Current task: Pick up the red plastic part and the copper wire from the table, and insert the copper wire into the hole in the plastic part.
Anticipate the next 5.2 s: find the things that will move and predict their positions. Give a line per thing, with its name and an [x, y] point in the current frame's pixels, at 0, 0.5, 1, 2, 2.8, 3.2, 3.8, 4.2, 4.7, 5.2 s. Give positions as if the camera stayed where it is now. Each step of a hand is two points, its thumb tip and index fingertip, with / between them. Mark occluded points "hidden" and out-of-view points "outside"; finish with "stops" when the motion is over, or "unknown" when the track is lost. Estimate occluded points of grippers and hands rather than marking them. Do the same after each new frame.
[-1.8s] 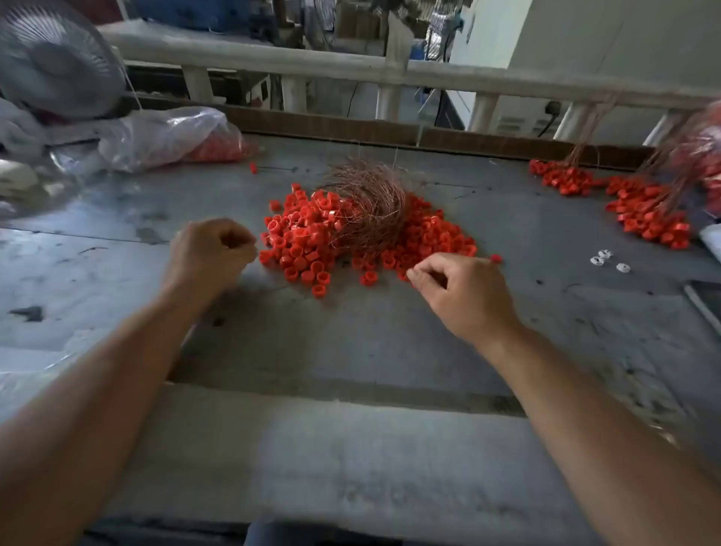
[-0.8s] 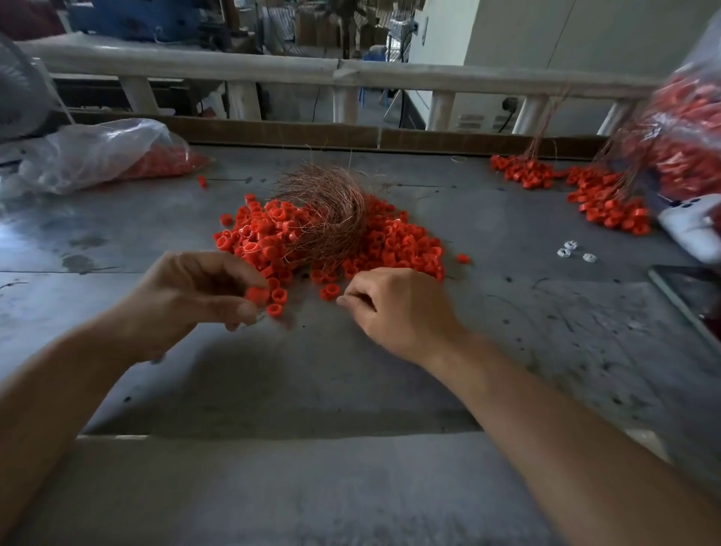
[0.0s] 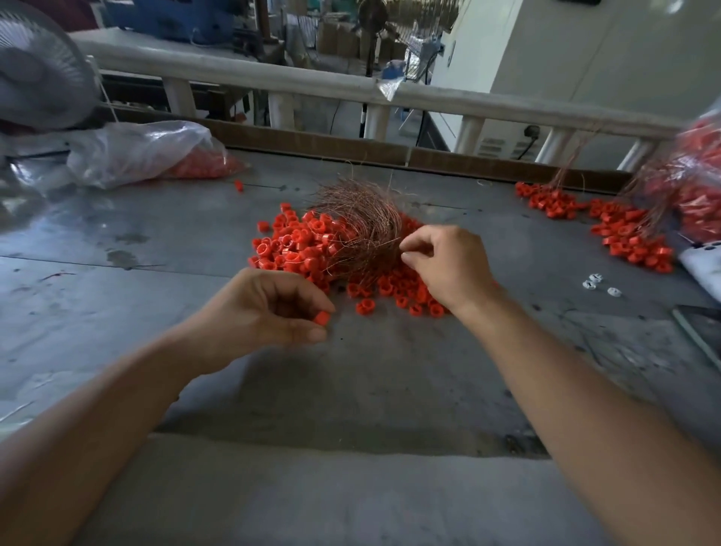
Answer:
red plastic cap: [322, 319] [324, 319] [393, 325] [358, 296] [373, 304] [376, 299] [375, 300] [378, 303] stops
thin copper wire: [392, 244] [427, 235] [413, 251] [382, 288] [384, 301] [388, 298] [390, 301] [392, 306] stops
left hand: [328, 346]/[336, 317] [328, 341]/[341, 312] [408, 358]/[416, 318] [372, 321]/[379, 282] [374, 324]/[387, 292] [366, 323]/[386, 285] [360, 317]/[385, 283] [367, 322]/[389, 295] [366, 320]/[388, 298] [366, 322]/[389, 292]
right hand: [401, 252]/[397, 240] [430, 239]/[445, 224] [412, 278]/[388, 248] [390, 286]/[391, 291] [378, 303]/[380, 308] [384, 300]/[386, 310] [390, 303]/[389, 315] [388, 311]/[397, 321] [376, 317]/[386, 326] [382, 314]/[397, 318]

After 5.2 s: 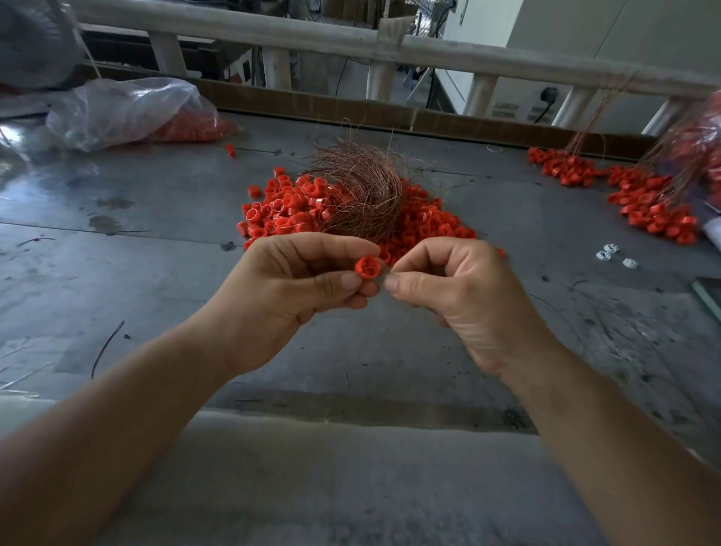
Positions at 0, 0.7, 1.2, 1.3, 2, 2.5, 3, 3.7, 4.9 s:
red plastic cap: [368, 267] [373, 274] [368, 271] [368, 272] [365, 276] [366, 276] [367, 278] [366, 282] [368, 289]
thin copper wire: [383, 274] [384, 285] [384, 281] [384, 285] [436, 337] [435, 338] [426, 335] [425, 335] [406, 331]
small red plastic insert: hidden hidden hidden hidden hidden [434, 278] [417, 264] [400, 269] [372, 287]
left hand: [354, 287]/[381, 254] [357, 293]/[388, 259] [353, 292]/[382, 261] [355, 290]/[382, 263] [350, 293]/[374, 269] [359, 295]/[374, 266] [363, 295]/[376, 267] [353, 298]/[378, 274] [365, 302]/[389, 282]
right hand: [373, 279]/[389, 283] [370, 289]/[382, 298] [378, 288]/[386, 294] [375, 291]/[384, 297] [432, 270]/[432, 265] [430, 281]/[429, 270] [404, 276]/[411, 251] [393, 278]/[389, 256] [363, 302]/[365, 270]

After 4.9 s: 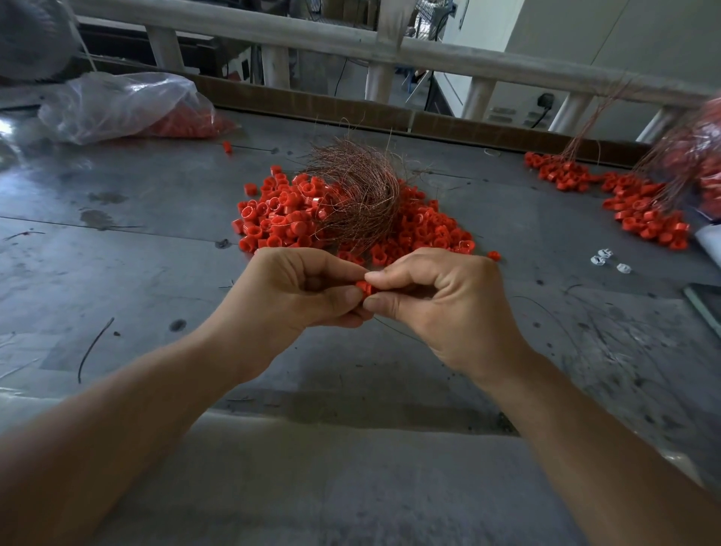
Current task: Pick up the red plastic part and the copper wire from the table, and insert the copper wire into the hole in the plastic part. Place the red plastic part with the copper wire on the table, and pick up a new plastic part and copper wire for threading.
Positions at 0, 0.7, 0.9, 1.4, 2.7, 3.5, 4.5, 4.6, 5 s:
red plastic cap: [364, 289] [370, 291] [373, 303] [372, 308] [298, 381] [298, 387] stops
thin copper wire: [401, 332] [412, 349] [409, 363] hidden [339, 375] [390, 381] stops
small red plastic insert: [367, 287] [373, 288] [375, 300] hidden [298, 378] stops
red plastic cap: hidden hidden hidden hidden [300, 289] [300, 289] [336, 283] [335, 282] [348, 296]
left hand: [361, 302]/[385, 282] [360, 305]/[389, 285] [363, 309]/[381, 272] [388, 327]/[393, 248] [290, 275]/[294, 274] [292, 276]/[289, 273] [348, 278]/[350, 275] [349, 278]/[351, 272] [365, 301]/[362, 283]
right hand: [358, 302]/[361, 270] [355, 300]/[357, 263] [353, 309]/[341, 292] [360, 313]/[358, 315] [341, 365]/[347, 370] [342, 348]/[356, 351] [372, 298]/[375, 299] [371, 299]/[373, 300] [384, 275]/[371, 242]

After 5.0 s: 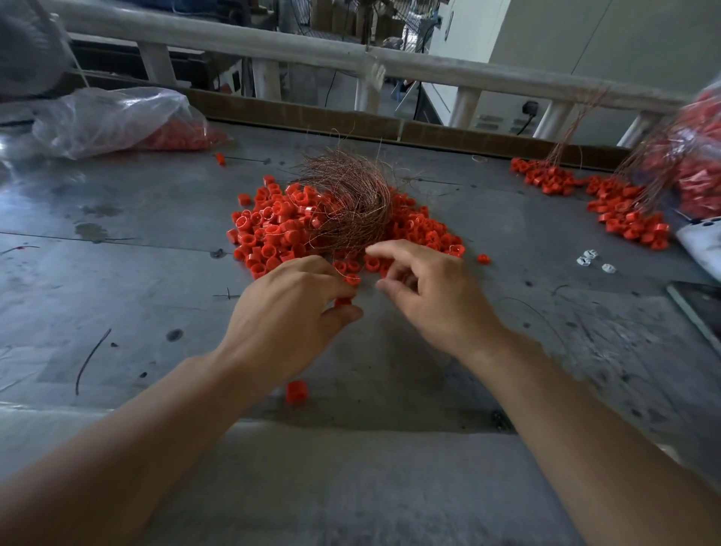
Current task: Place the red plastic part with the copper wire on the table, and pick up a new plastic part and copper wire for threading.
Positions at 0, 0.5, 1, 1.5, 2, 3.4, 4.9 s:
red plastic cap: [342, 302] [335, 310] [351, 280] [358, 271] [353, 265] [362, 265] [356, 268]
thin copper wire: hidden [370, 268] [380, 252] [379, 261] [383, 256] [386, 271] [445, 300]
left hand: [359, 306]/[356, 288] [351, 316]/[351, 307] [351, 308]/[361, 278] [350, 301]/[368, 262] [352, 284]/[372, 259] [355, 290]/[375, 252] [341, 284]/[367, 261]
right hand: [377, 280]/[363, 248] [382, 272]/[378, 263] [400, 248]/[387, 238] [389, 252]/[394, 257] [390, 251]/[394, 254] [390, 267]/[393, 278] [431, 231]/[428, 254]

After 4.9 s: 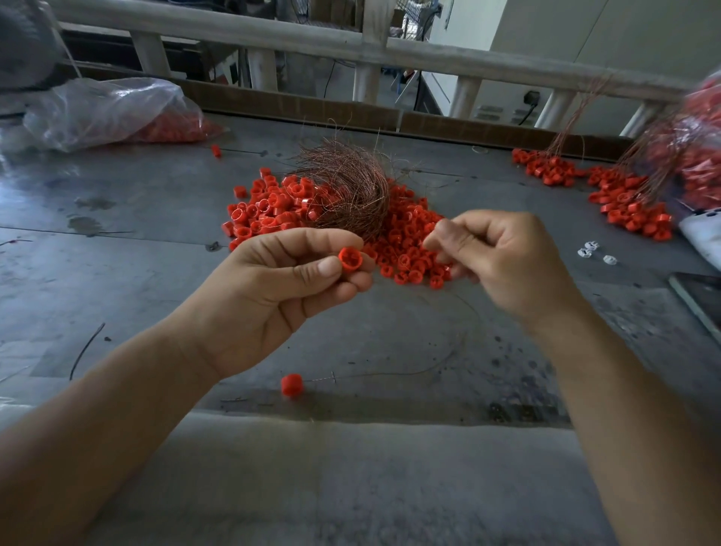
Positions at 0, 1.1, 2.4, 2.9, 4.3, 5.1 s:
red plastic cap: [350, 259] [363, 286] [357, 280] [357, 285] [359, 295] [361, 307]
thin copper wire: [442, 292] [431, 304] hidden hidden hidden hidden
small red plastic insert: hidden [415, 245] [364, 277] [361, 284] [362, 293] [349, 293]
left hand: [334, 276]/[362, 252] [351, 299]/[380, 279] [352, 295]/[374, 275] [352, 300]/[372, 279] [349, 312]/[377, 287] [365, 327]/[381, 250]
right hand: [428, 222]/[425, 245] [420, 245]/[404, 235] [354, 290]/[353, 268] [353, 295]/[351, 275] [347, 305]/[344, 261] [352, 312]/[350, 313]

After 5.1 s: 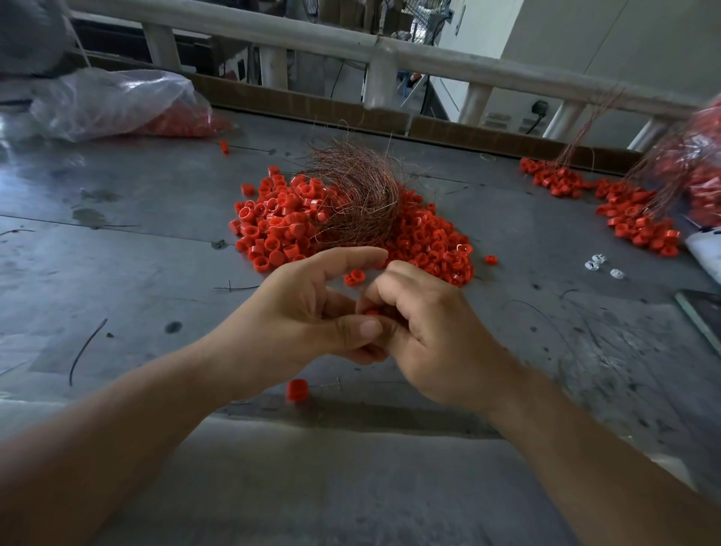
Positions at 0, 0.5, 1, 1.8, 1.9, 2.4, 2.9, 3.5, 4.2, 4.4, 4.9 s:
red plastic cap: [371, 313] [350, 300] [314, 340] [297, 377] stops
thin copper wire: hidden [375, 296] [358, 327] hidden hidden hidden [405, 386] stops
small red plastic insert: [360, 299] [351, 299] [314, 337] [297, 374] stops
red plastic cap: hidden hidden [301, 276] [302, 281] [306, 282] [322, 297] [346, 285] [335, 295] [341, 316] stops
thin copper wire: hidden hidden hidden hidden hidden hidden [377, 271] [379, 270] [372, 276] [370, 282] [384, 258]
red plastic cap: hidden hidden hidden hidden hidden hidden hidden hidden [297, 277] [293, 273] [343, 267]
left hand: [376, 334]/[394, 256] [373, 302]/[372, 252] [311, 243]/[323, 238] [329, 291]/[321, 267] [331, 285]/[326, 273] [330, 291]/[330, 302] [348, 296]/[361, 277] [344, 300]/[347, 282] [290, 272]/[288, 246] [306, 278]/[303, 261] [344, 293]/[363, 258]
right hand: [361, 317]/[359, 319] [350, 313]/[351, 277] [359, 326]/[361, 333] [329, 378]/[344, 377] [329, 378]/[344, 377] [361, 295]/[358, 278] [398, 267]/[386, 257] [399, 266]/[392, 257] [395, 275]/[384, 272] [390, 280]/[381, 278] [399, 253]/[397, 263]

